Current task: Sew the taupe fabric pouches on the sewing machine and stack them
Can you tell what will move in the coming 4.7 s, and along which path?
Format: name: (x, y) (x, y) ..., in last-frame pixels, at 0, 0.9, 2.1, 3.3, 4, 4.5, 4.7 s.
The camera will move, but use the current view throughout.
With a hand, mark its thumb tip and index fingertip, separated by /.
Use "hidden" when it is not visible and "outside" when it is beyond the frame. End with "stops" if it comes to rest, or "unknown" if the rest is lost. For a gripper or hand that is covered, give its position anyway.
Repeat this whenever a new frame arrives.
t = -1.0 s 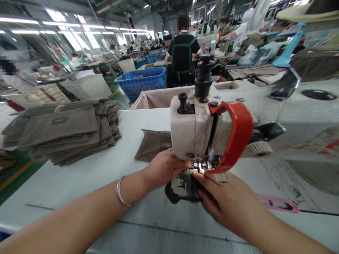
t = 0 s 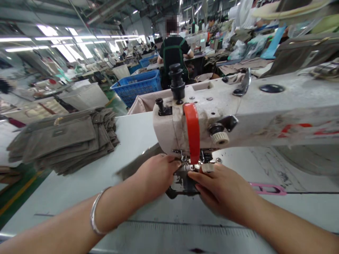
taupe fabric zipper pouch: (146, 161) (170, 210) (171, 207) (169, 185) (167, 159) (165, 144) (164, 141)
left hand: (173, 168)/(183, 166) (156, 187)/(148, 183) outside (188, 233)/(196, 231) (184, 192)/(193, 191) (185, 170)/(188, 171) (183, 165)/(187, 166)
right hand: (200, 185)/(188, 176) (203, 193)/(189, 187) outside unknown

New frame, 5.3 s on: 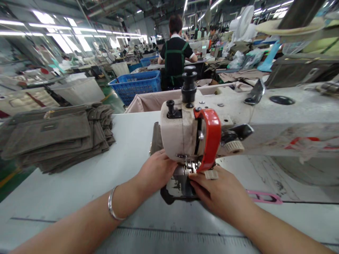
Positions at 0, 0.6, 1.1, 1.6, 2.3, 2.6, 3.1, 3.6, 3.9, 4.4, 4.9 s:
taupe fabric zipper pouch: (158, 143) (155, 187) (152, 185) (154, 190) (155, 193) (155, 191) (154, 183) (153, 177) (154, 176) (154, 176) (152, 174)
left hand: (177, 166)/(181, 164) (181, 206)/(188, 198) (181, 193)/(191, 189) (185, 190)/(189, 190) (184, 229)/(194, 197) (188, 223)/(198, 199) (191, 217)/(199, 201) (187, 202)/(191, 187) (186, 196)/(192, 188) (187, 196)/(192, 187) (189, 197)/(193, 191)
right hand: (195, 182)/(190, 179) (200, 193)/(187, 187) (202, 198)/(190, 195) (197, 203)/(189, 202) (199, 210)/(201, 212) (204, 208)/(205, 213) (204, 191)/(189, 185) (209, 188)/(195, 186) (208, 189)/(198, 190) (205, 192)/(193, 191) (204, 192)/(188, 184)

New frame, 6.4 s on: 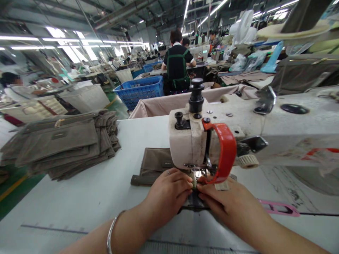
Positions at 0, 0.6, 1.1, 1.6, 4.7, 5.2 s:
left hand: (193, 188)/(196, 188) (192, 177)/(193, 181) stops
right hand: (205, 192)/(197, 191) (206, 183)/(197, 181) (204, 181)/(198, 182) (204, 182)/(199, 182) unknown

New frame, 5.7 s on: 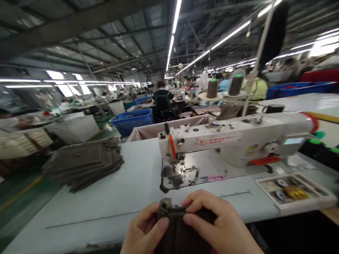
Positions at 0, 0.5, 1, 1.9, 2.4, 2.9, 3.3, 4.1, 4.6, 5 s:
taupe fabric zipper pouch: (181, 231) (177, 233) (174, 233) (172, 234) (148, 179) (151, 173) (152, 181) stops
left hand: (163, 221)/(165, 210) (167, 217)/(164, 215) (164, 214)/(164, 211) (167, 206)/(167, 207) (169, 165)/(168, 163) (169, 172)/(173, 169) (171, 181)/(177, 173) stops
right hand: (187, 217)/(189, 219) (185, 216)/(189, 223) (184, 216)/(190, 225) (184, 212)/(177, 222) (172, 180)/(168, 181) (176, 186)/(172, 181) (177, 193)/(177, 197) (181, 184)/(174, 177) (181, 185)/(176, 180) unknown

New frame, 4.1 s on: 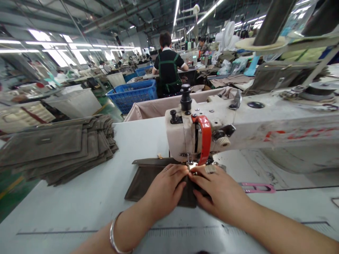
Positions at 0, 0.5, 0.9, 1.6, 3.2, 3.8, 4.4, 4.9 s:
taupe fabric zipper pouch: (158, 182) (158, 181) (157, 181) (158, 179) (161, 176) stops
left hand: (184, 182)/(192, 172) (184, 182)/(192, 173) (184, 184)/(191, 175) (183, 192)/(194, 183) (190, 196)/(191, 196) (190, 194)/(196, 194) (189, 193)/(196, 196) (192, 195)/(196, 196)

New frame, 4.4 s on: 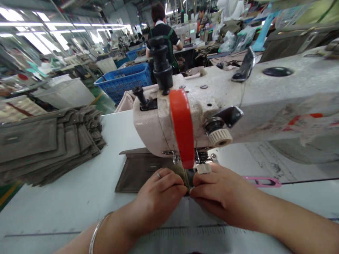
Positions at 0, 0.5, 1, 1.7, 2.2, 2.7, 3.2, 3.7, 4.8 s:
taupe fabric zipper pouch: (149, 171) (151, 171) (149, 163) (147, 148) (144, 153) (138, 191) (145, 201) (159, 219) (171, 216)
left hand: (182, 191)/(189, 194) (184, 193)/(190, 194) (182, 187)/(187, 187) (177, 163)/(182, 164) (175, 165)/(181, 164) (170, 184)/(181, 168) (166, 183)/(182, 171) (169, 173)/(179, 169) (182, 186)/(189, 177)
right hand: (199, 197)/(190, 199) (200, 198)/(191, 201) (200, 196)/(183, 190) (194, 186)/(183, 178) (195, 185)/(185, 178) (195, 186)/(185, 183) (195, 188)/(185, 185) (193, 192)/(176, 182) (197, 193)/(186, 191)

